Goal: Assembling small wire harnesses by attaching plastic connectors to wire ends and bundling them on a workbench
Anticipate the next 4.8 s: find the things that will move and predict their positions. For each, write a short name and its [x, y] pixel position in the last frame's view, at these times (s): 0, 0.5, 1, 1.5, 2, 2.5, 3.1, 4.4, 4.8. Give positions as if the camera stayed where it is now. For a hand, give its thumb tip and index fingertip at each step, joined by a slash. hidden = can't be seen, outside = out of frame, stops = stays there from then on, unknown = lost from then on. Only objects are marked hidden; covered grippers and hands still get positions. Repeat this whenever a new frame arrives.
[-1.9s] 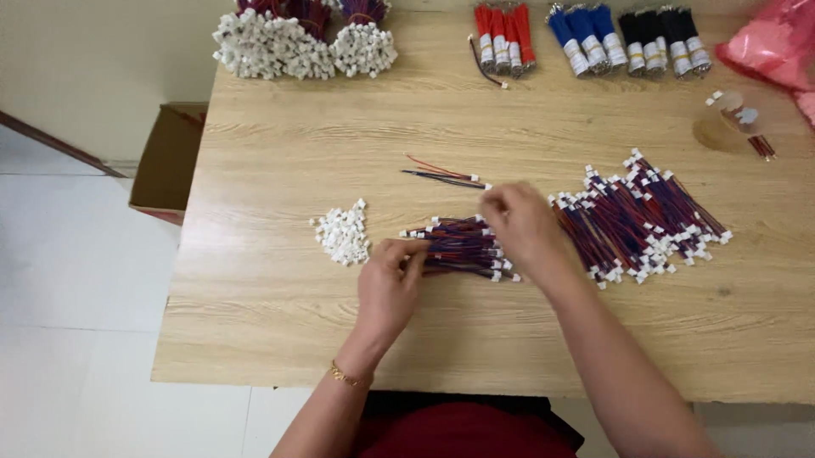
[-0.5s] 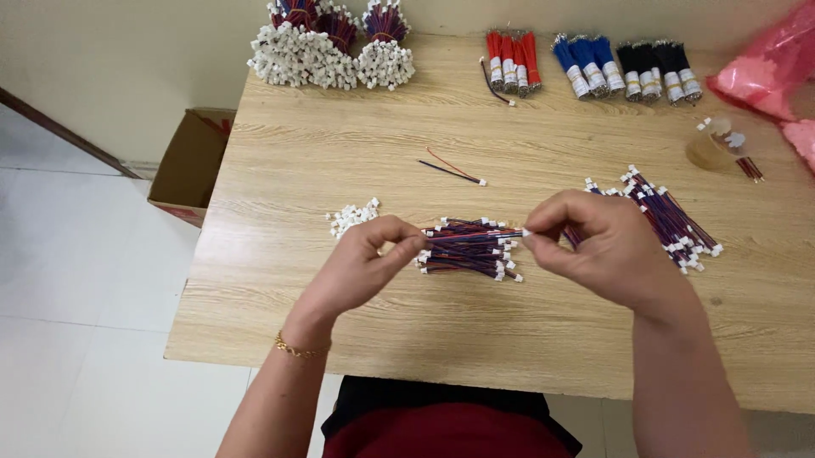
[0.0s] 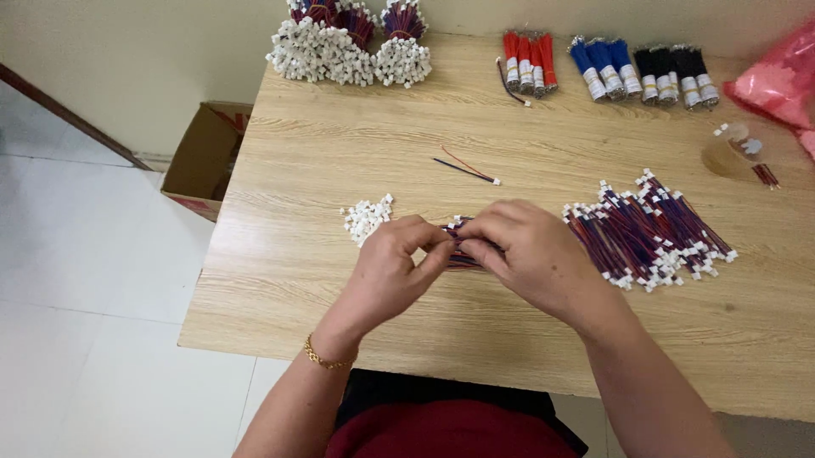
red and blue wire harness: [458, 239] [466, 237] [462, 233] [455, 241] [461, 224] [472, 227] [482, 242] [468, 243] [466, 236]
small white plastic connector: hidden hidden hidden hidden hidden [387, 208] [455, 233] [458, 242] [452, 230]
left hand: [455, 245]/[454, 249] [429, 228]/[440, 231] [440, 238]/[443, 238] [397, 230]/[399, 222] [393, 203]/[384, 198] [404, 200]/[400, 196] [449, 231]/[459, 218] [453, 240]/[457, 234] [445, 229]/[453, 222]
right hand: [464, 243]/[462, 237] [474, 246]/[473, 246] [468, 237]/[464, 237] [450, 244]/[450, 243] [457, 226]/[456, 228] [468, 233]/[466, 234] [481, 253]/[482, 255] [470, 245]/[475, 247] [468, 237]/[462, 228]

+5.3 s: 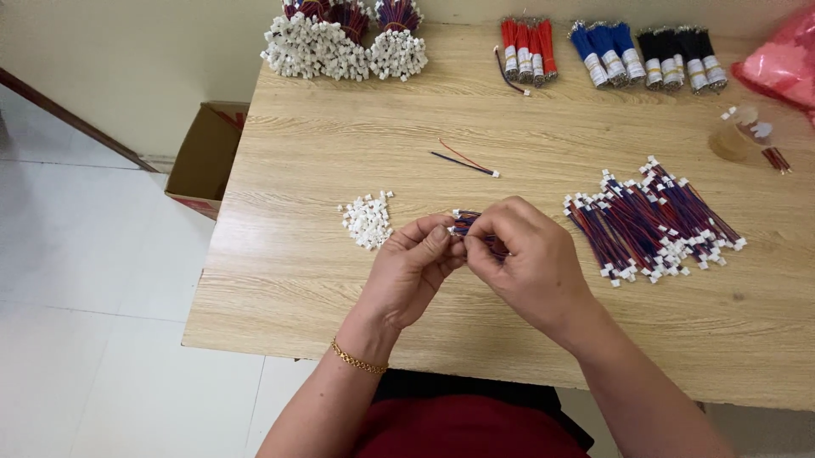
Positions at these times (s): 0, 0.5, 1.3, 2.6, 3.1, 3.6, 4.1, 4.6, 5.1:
red and blue wire harness: [469, 237] [464, 231] [457, 220] hidden hidden hidden hidden hidden hidden
red and blue wire harness: [465, 160] [465, 160] [465, 160] [494, 225] [467, 238] [466, 231] [457, 234] [442, 232] [456, 228]
small white plastic connector: [452, 230] [453, 229] [450, 211] hidden hidden hidden hidden hidden hidden
left hand: [442, 229]/[451, 220] [446, 228]/[451, 219] [444, 216]/[445, 210] [457, 231]/[464, 233] [462, 242]/[464, 243] [435, 229]/[439, 221] [440, 240]/[439, 240] [424, 234]/[424, 236] [400, 203]/[399, 189]
right hand: [469, 237]/[470, 242] [470, 226]/[469, 238] [454, 215]/[458, 209] [540, 229]/[541, 223] [469, 243]/[469, 238] [475, 239]/[471, 238] [461, 235]/[455, 229] [442, 239]/[440, 228] [450, 228]/[450, 232]

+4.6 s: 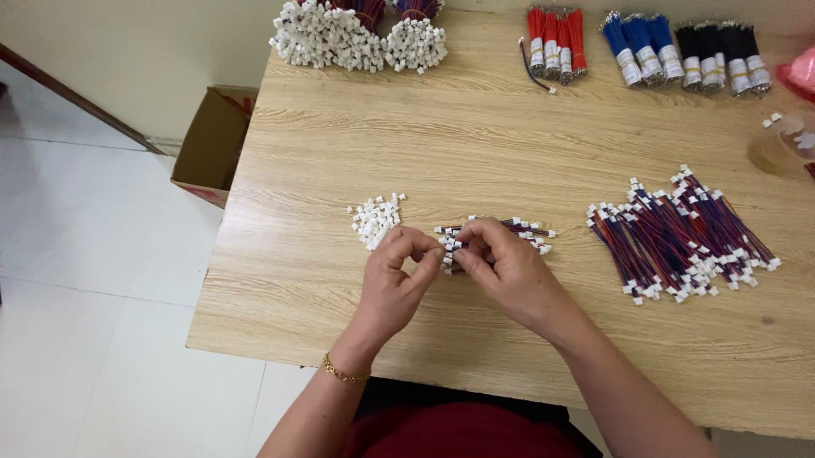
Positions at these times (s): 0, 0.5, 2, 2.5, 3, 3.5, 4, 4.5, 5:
red and blue wire harness: [458, 247] [473, 241] [492, 252] [487, 252] [476, 252] [478, 255] [489, 252] [484, 246] hidden
left hand: [440, 251]/[440, 253] [415, 213]/[414, 198] [465, 248]/[474, 236] [468, 247]/[474, 238] [468, 252]/[473, 241] [463, 237]/[473, 227] [466, 241]/[473, 232] [473, 241]/[478, 233] [444, 242]/[450, 230]
right hand: [460, 257]/[457, 243] [467, 244]/[467, 247] [495, 259]/[499, 260] [490, 257]/[495, 257] [477, 253]/[483, 260] [487, 267]/[486, 265] [493, 254]/[501, 263] [488, 247]/[494, 258] [489, 269]/[497, 208]

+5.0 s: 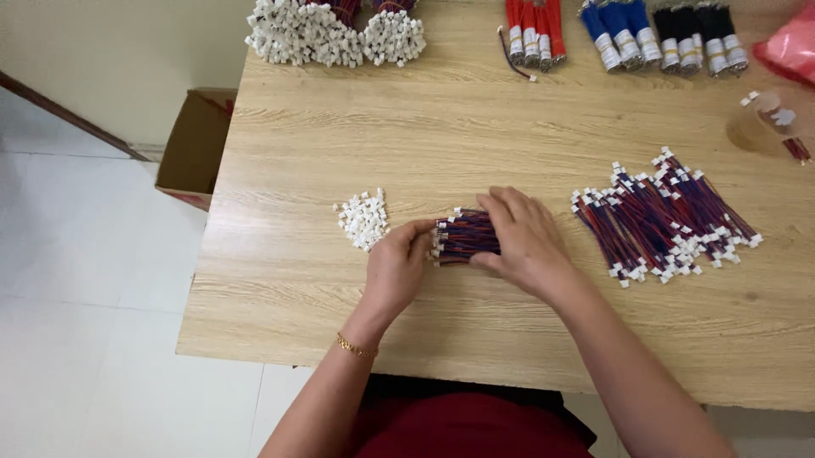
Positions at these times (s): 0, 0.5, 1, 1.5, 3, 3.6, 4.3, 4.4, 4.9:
large bundle of wire harnesses: [474, 238] [482, 238] [492, 236] [485, 244] [485, 322] [484, 436] [471, 313] [470, 317] [458, 321]
small bunch of wire harnesses: hidden hidden hidden hidden hidden hidden [607, 226] [598, 235] [572, 219]
left hand: [429, 236]/[436, 224] [426, 270]/[418, 243] [518, 248]/[510, 219] [505, 273]/[472, 189] [501, 291]/[496, 285] [481, 403]/[511, 395] [488, 289]/[496, 289] [488, 294]/[494, 293] [473, 298]/[480, 293]
right hand: [476, 262]/[480, 200] [480, 256]/[495, 243] [475, 250]/[477, 236] [466, 243]/[475, 217] [446, 334]/[444, 302] [479, 342]/[448, 325] [587, 235]/[613, 232] [581, 239]/[588, 229] [561, 221]/[562, 221]

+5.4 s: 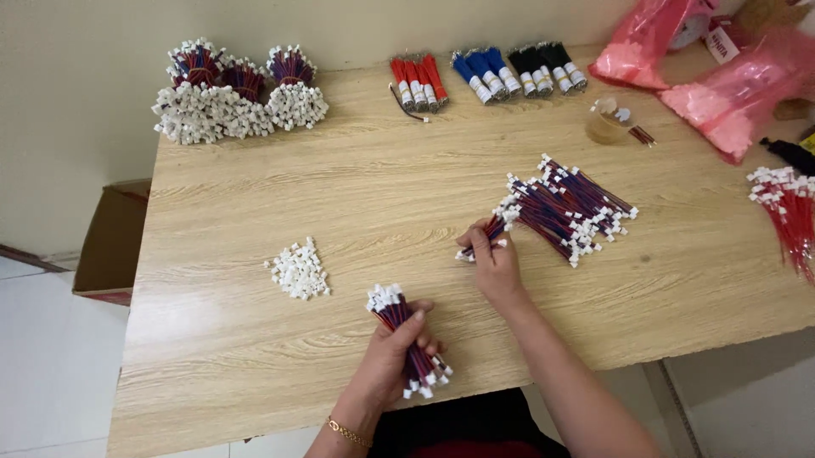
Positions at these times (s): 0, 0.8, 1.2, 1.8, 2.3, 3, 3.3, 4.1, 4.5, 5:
large bundle of wire harnesses: [407, 341] [401, 314] [418, 325] [418, 334] [430, 359] [441, 385] [417, 365] [410, 361] [414, 363] [408, 362]
thick bunch of wire harnesses: hidden [544, 219] [544, 219] [544, 219] [544, 219] [544, 219] [541, 216] [536, 208] [548, 207] [489, 234]
left hand: [423, 314]/[430, 306] [407, 284]/[411, 291] [437, 313]/[429, 313] [437, 336]/[437, 318] [445, 346]/[452, 349] [465, 388]/[463, 395] [434, 354]/[439, 353] [428, 344]/[429, 347] [434, 344]/[433, 347] [424, 342]/[428, 337]
right hand: [476, 229]/[469, 236] [424, 301]/[431, 270] [417, 325]/[411, 293] [425, 321]/[421, 280] [425, 308]/[414, 295] [505, 238]/[519, 207] [523, 225]/[539, 206] [510, 203]/[527, 197] [522, 198]/[519, 204] [464, 230]/[473, 222]

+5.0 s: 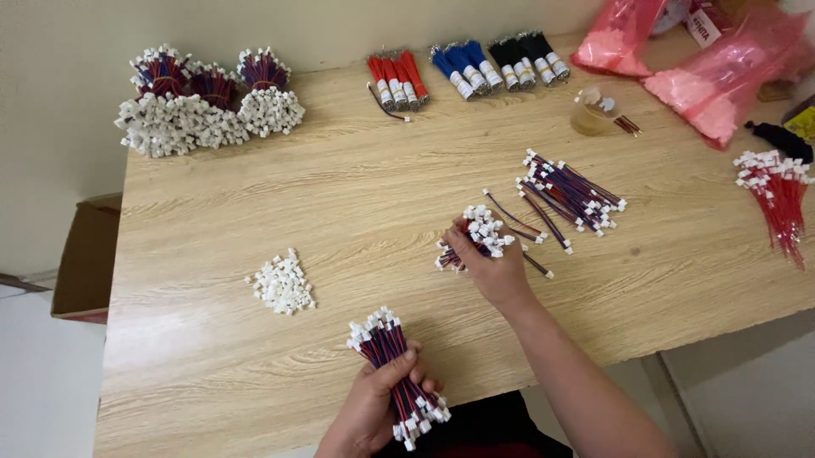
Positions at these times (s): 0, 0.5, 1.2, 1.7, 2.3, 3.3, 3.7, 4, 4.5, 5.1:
large bundle of wire harnesses: [399, 375] [396, 320] [384, 313] [391, 326] [393, 339] [401, 313] [401, 312] [407, 335] [398, 329] [397, 332]
thick bunch of wire harnesses: [475, 239] [429, 292] hidden hidden hidden hidden hidden hidden hidden hidden
thin bunch of wire harnesses: [522, 229] [522, 229] [511, 226] [510, 227] [518, 204] [453, 265] hidden hidden hidden hidden
left hand: [414, 354]/[418, 348] [446, 336]/[432, 314] [383, 290]/[393, 293] [395, 305]/[407, 303] [400, 317]/[405, 317] [431, 303]/[429, 310] [422, 308]/[416, 311] [418, 316]/[432, 314] [407, 309]/[412, 311] [406, 312]/[410, 313]
right hand: [450, 236]/[458, 227] [411, 297]/[401, 293] [489, 248]/[525, 196] [500, 227]/[519, 225] [507, 204]/[507, 198] [438, 252]/[425, 250] [412, 288]/[406, 258] [443, 229]/[417, 208] [499, 204]/[529, 148] [558, 199]/[562, 193]

